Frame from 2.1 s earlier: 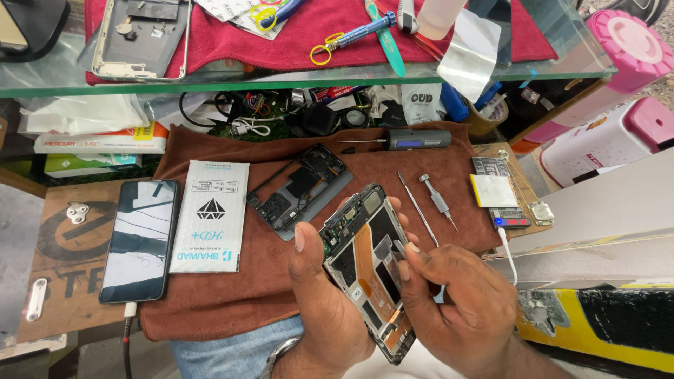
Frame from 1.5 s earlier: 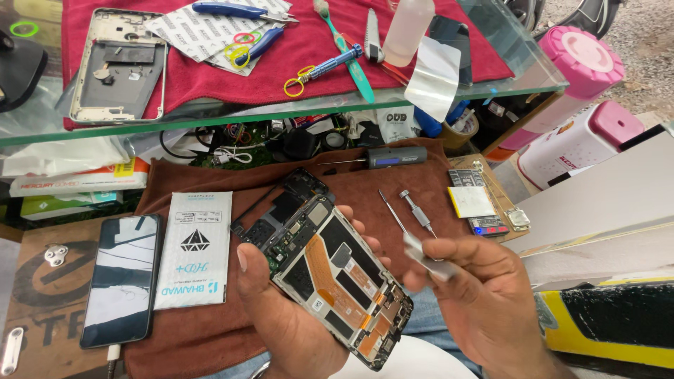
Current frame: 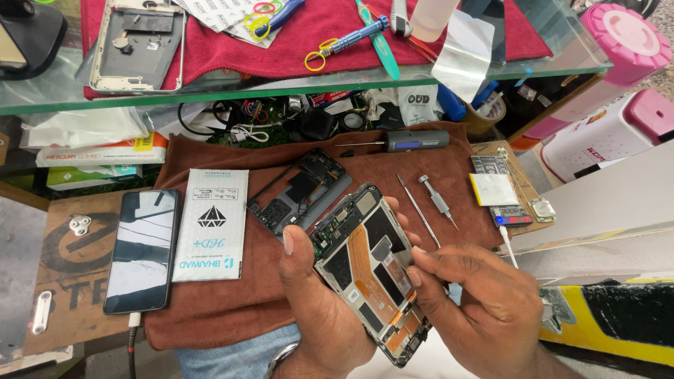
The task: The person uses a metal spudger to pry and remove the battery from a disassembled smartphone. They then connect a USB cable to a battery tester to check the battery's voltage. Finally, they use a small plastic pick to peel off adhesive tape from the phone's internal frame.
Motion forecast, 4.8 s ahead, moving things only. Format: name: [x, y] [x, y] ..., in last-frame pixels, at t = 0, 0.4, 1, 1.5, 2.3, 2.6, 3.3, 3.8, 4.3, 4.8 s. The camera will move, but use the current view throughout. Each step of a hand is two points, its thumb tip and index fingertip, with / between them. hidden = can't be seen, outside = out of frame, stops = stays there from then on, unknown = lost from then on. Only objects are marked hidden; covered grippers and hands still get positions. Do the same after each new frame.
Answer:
disassembled smartphone with orange flex cables: [370, 274] [370, 273] [356, 265] [358, 264] [360, 264] [363, 265] [352, 265] [347, 264] [350, 262] [363, 278]
small thin flat pry blade: [404, 259] [404, 263] [398, 271] [401, 273] [404, 276] [404, 275] [398, 270] stops
clear adhesive tape strip: [382, 249] [384, 250] [367, 245] [370, 244] [371, 244] [375, 246] [362, 242] [359, 245] [363, 244] [378, 255]
left hand: [280, 232]/[385, 206] [280, 239]/[382, 205] [265, 237]/[368, 199] [268, 235]/[368, 199] [272, 235]/[371, 199] [280, 238]/[372, 201] [256, 235]/[360, 199] [245, 251]/[354, 197] [253, 241]/[359, 197] [270, 243]/[384, 209]
right hand: [414, 270]/[420, 250] [412, 272]/[420, 256] [410, 279]/[416, 262] [413, 286]/[416, 269] [417, 290]/[419, 273] [419, 291]/[419, 274] [414, 278]/[413, 264] [413, 280]/[410, 264] [418, 280]/[414, 264] [401, 278]/[413, 261]

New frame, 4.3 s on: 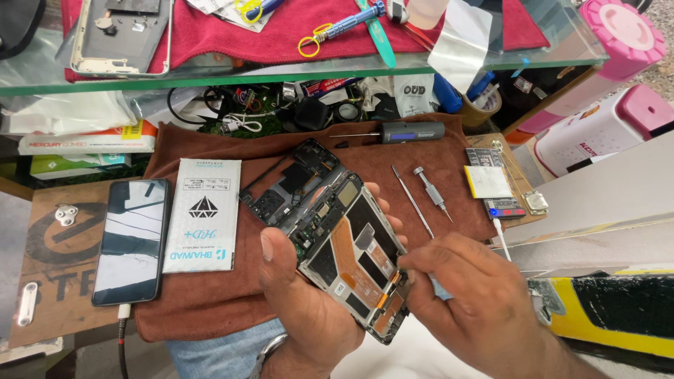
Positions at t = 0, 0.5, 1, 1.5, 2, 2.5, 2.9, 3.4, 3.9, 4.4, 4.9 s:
disassembled smartphone with orange flex cables: [351, 256] [364, 272] [366, 272] [366, 272] [366, 269] [366, 265] [367, 269] stops
clear adhesive tape strip: [364, 237] [379, 248] stops
left hand: [251, 233]/[360, 189] [269, 235]/[385, 202] [283, 235]/[389, 208] [284, 238]/[390, 208] [291, 228]/[388, 205] [290, 228]/[387, 203] [292, 221]/[392, 208] stops
right hand: [418, 274]/[415, 258] [402, 272]/[415, 255] [396, 267]/[407, 251] [395, 268]/[407, 252] [396, 268]/[401, 251] [398, 268]/[399, 251] [399, 263]/[398, 248] [400, 262]/[401, 250] [401, 262]/[405, 250] [411, 269]/[419, 255] [404, 262]/[412, 253]

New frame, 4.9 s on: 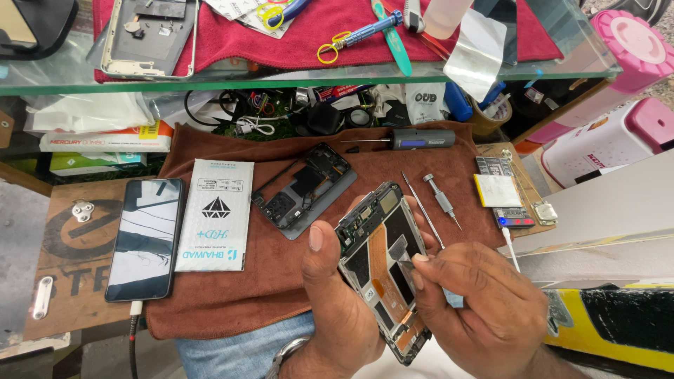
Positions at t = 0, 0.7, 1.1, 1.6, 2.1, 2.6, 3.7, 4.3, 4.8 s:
disassembled smartphone with orange flex cables: [383, 272] [378, 268] [381, 268] [378, 263] [373, 256] [373, 258] [378, 265] [380, 269] [407, 285]
small thin flat pry blade: [408, 266] [403, 267] [406, 270] [408, 273] [414, 275] [416, 279] [425, 271] [421, 272] [431, 261]
clear adhesive tape strip: [397, 248] [392, 246] [395, 246] [393, 241] [386, 236] [386, 238] [390, 234] [390, 236] [424, 258]
left hand: [308, 223]/[406, 208] [302, 228]/[397, 203] [306, 229]/[398, 206] [305, 227]/[393, 200] [295, 228]/[380, 192] [292, 230]/[384, 196] [289, 203]/[393, 195] [300, 199]/[396, 199] [351, 205]/[436, 234]
right hand: [416, 266]/[425, 256] [417, 274]/[420, 259] [416, 276]/[423, 266] [417, 280]/[424, 268] [417, 288]/[421, 277] [418, 293]/[424, 285] [435, 292]/[432, 278] [428, 291]/[428, 273] [446, 274]/[439, 257]

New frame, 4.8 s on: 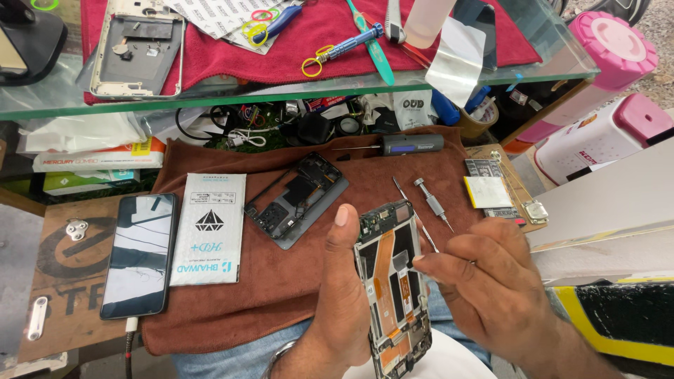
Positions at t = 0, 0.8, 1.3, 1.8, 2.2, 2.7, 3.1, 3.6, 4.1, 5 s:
disassembled smartphone with orange flex cables: [392, 288] [399, 290] [405, 294] [399, 283] [378, 275] [389, 282] [389, 283] [387, 281] [399, 299] [397, 296]
small thin flat pry blade: [415, 263] [432, 264] hidden hidden hidden hidden hidden [468, 234] [439, 266] [423, 259]
clear adhesive tape strip: [401, 261] [414, 264] [438, 276] [434, 267] [458, 264] [457, 207] [478, 209] [382, 163] stops
left hand: [333, 213]/[419, 237] [337, 212]/[424, 238] [359, 242]/[423, 248] [347, 260]/[404, 228] [300, 225]/[393, 213] [302, 218]/[408, 218] [305, 218]/[408, 221] [305, 219]/[407, 219] [345, 212]/[437, 236] [343, 214]/[428, 243]
right hand: [430, 276]/[421, 259] [445, 267]/[442, 260] [451, 296]/[451, 286] [449, 278]/[446, 268] [482, 263]/[468, 258] [474, 227]/[456, 216] [467, 221]/[476, 219] [473, 242]/[459, 223] [449, 275]/[447, 256] [434, 275]/[429, 254]

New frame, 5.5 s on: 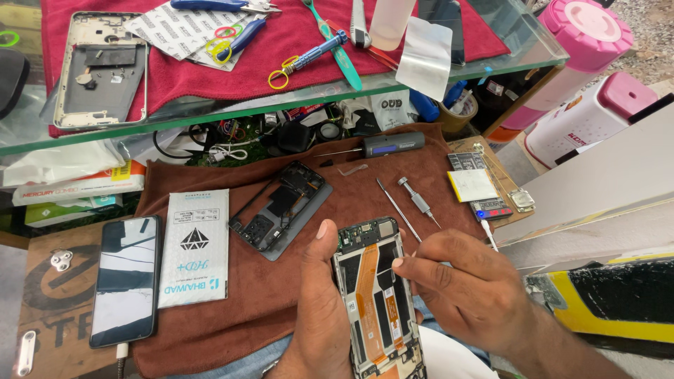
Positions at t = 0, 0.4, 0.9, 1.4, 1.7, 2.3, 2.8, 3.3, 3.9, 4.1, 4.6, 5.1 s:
small thin flat pry blade: [401, 260] [424, 267] [416, 262] [413, 258] [401, 264] [399, 261] [397, 260] [408, 270] [395, 265] stops
left hand: [319, 226]/[401, 249] [296, 229]/[384, 222] [313, 243]/[393, 242] [315, 240]/[392, 243] [319, 241]/[391, 241] [319, 239]/[393, 241] [315, 239]/[391, 234] [292, 262]/[380, 226] [295, 263]/[379, 226] [297, 264]/[380, 228] stops
right hand: [413, 275]/[403, 259] [434, 277]/[436, 261] [418, 273]/[423, 259] [412, 272]/[417, 260] [411, 272]/[407, 259] [414, 269]/[402, 255] [414, 273]/[404, 257] [410, 273]/[417, 253] [405, 270]/[415, 250] [405, 269]/[413, 250] [397, 267]/[407, 254] [399, 271]/[409, 257]

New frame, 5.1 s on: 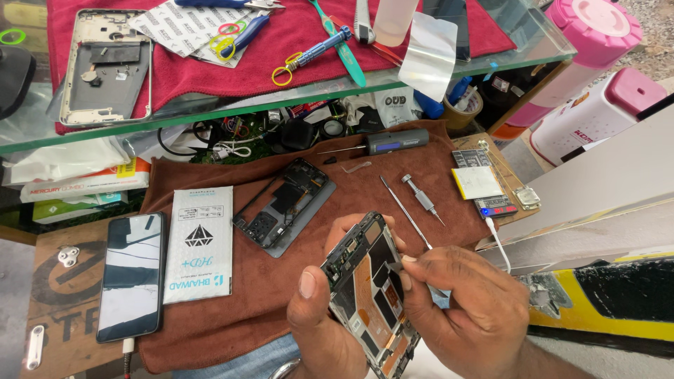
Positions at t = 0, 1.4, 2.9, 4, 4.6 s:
disassembled smartphone with orange flex cables: [372, 295] [385, 281] [379, 293] [372, 292] [373, 293]
small thin flat pry blade: [396, 267] [414, 259] [459, 247] [397, 295] [396, 296]
left hand: [304, 264]/[380, 228] [367, 297]/[395, 233] [295, 240]/[387, 219] [302, 250]/[383, 224] [305, 253]/[384, 223]
right hand: [404, 270]/[413, 257] [403, 277]/[410, 268] [457, 266]/[458, 262] [404, 305]/[412, 300] [400, 307]/[408, 303]

